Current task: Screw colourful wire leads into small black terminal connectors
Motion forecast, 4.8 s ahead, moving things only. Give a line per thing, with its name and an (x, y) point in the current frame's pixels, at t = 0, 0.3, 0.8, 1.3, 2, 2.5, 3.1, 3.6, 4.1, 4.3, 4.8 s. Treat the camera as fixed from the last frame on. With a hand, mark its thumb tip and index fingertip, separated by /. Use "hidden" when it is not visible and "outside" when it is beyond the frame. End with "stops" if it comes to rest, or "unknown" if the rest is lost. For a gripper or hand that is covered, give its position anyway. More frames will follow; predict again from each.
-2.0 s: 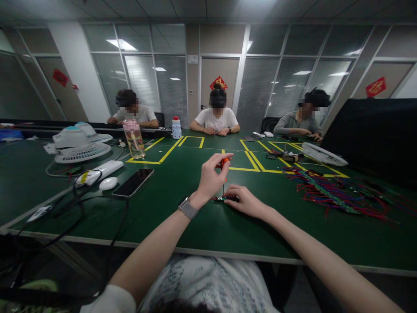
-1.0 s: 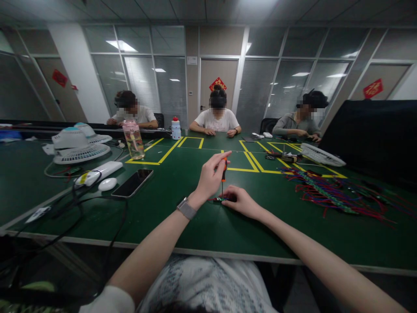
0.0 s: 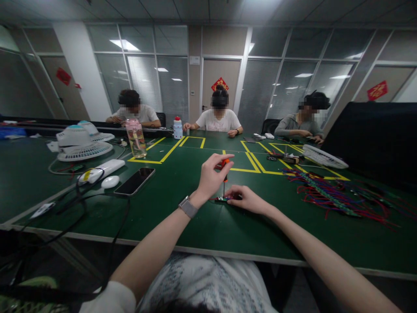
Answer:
left hand: (233, 163)/(235, 158) (226, 161)/(234, 153) (227, 161)/(234, 153) (225, 159)/(233, 153) (232, 163)/(233, 156) (235, 165)/(236, 159) (228, 161)/(234, 154) stops

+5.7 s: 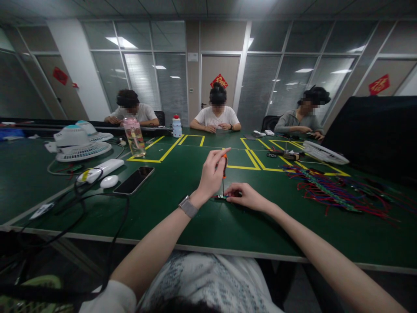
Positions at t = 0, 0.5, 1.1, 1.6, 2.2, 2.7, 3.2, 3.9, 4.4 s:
orange and black screwdriver: (224, 169) (223, 168) (217, 166) (211, 162) (219, 187) (222, 188) (221, 188) (211, 171) (201, 159)
small green board with colourful wire leads: (221, 197) (221, 196) (220, 197) (221, 196) (222, 197) (223, 196) (225, 193) (235, 188) (221, 192)
left hand: (224, 158)/(232, 151) (224, 158)/(228, 148) (219, 156)/(218, 148) (216, 161)/(221, 157) (217, 200)/(229, 187) (218, 200)/(227, 193) (219, 202)/(229, 189) (216, 176)/(219, 170) (205, 159)/(207, 155)
right hand: (227, 200)/(225, 197) (226, 199)/(225, 198) (226, 198)/(224, 200) (226, 198)/(223, 198) (226, 198)/(226, 201) (227, 197)/(225, 201) (229, 194)/(228, 196) (238, 189)/(239, 191) (226, 193)/(226, 195)

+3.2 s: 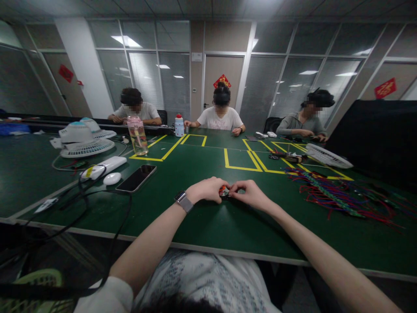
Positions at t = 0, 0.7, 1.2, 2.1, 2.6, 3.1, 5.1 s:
orange and black screwdriver: (223, 189) (213, 171) (203, 158) (202, 156) (204, 158) stops
small green board with colourful wire leads: (226, 193) (236, 188) (223, 192) (254, 219) hidden hidden hidden
small black terminal connector: (225, 198) (225, 199) (225, 199) (255, 216) hidden hidden hidden
left hand: (220, 203)/(230, 190) (218, 176)/(221, 170) (207, 158)/(209, 155) (206, 156)/(209, 153) (208, 157)/(211, 154) stops
right hand: (231, 194)/(230, 197) (239, 190)/(240, 192) (228, 193)/(228, 195) (264, 222)/(260, 225) unknown

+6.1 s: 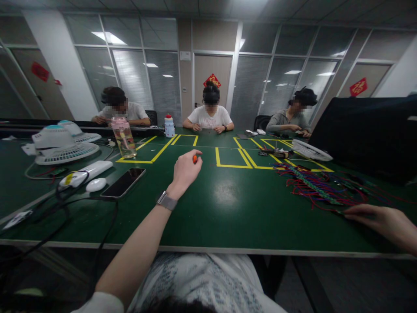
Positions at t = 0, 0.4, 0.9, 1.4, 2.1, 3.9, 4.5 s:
right hand: (347, 217)/(346, 215) (347, 215)/(344, 213) (344, 213)/(341, 211) (344, 211)/(342, 210) (345, 208)/(345, 209) (279, 164)/(281, 162) (275, 165)/(275, 159)

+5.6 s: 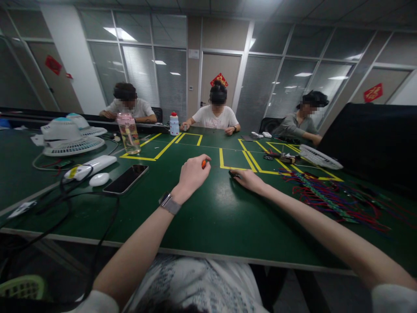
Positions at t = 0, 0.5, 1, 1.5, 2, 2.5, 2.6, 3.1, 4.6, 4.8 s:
orange and black screwdriver: (204, 163) (204, 155) (221, 175) (223, 176) (223, 177) (225, 177) (225, 177) (228, 178) stops
black connector with green board and wire leads: (234, 174) (221, 203) stops
left hand: (208, 163)/(211, 161) (207, 152)/(210, 145) (229, 171)/(225, 163) (230, 175)/(227, 165) (230, 175)/(228, 166) (232, 177)/(230, 168) (232, 177)/(231, 169) (232, 173)/(238, 169) (239, 174)/(241, 165) (237, 170)/(242, 166)
right hand: (235, 178)/(230, 174) (228, 209)/(220, 202) (227, 210)/(221, 199) (227, 210)/(221, 199) (227, 210)/(221, 200) (226, 211)/(221, 201) (226, 210)/(221, 201) (226, 210)/(221, 200) (222, 208)/(221, 209) (221, 208)/(222, 210)

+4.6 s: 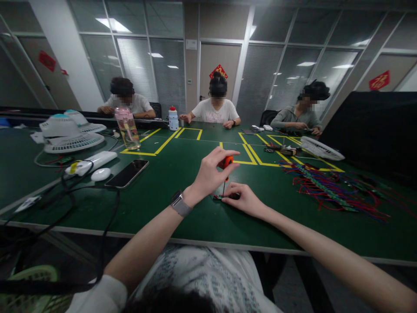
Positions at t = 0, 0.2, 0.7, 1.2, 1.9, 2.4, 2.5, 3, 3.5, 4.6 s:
left hand: (238, 165)/(240, 156) (236, 161)/(242, 157) (242, 161)/(241, 160) (236, 161)/(236, 155) (230, 159)/(232, 153) (234, 162)/(238, 157) (235, 164)/(240, 158) (236, 176)/(241, 157) (230, 168)/(231, 151) (233, 170)/(235, 155)

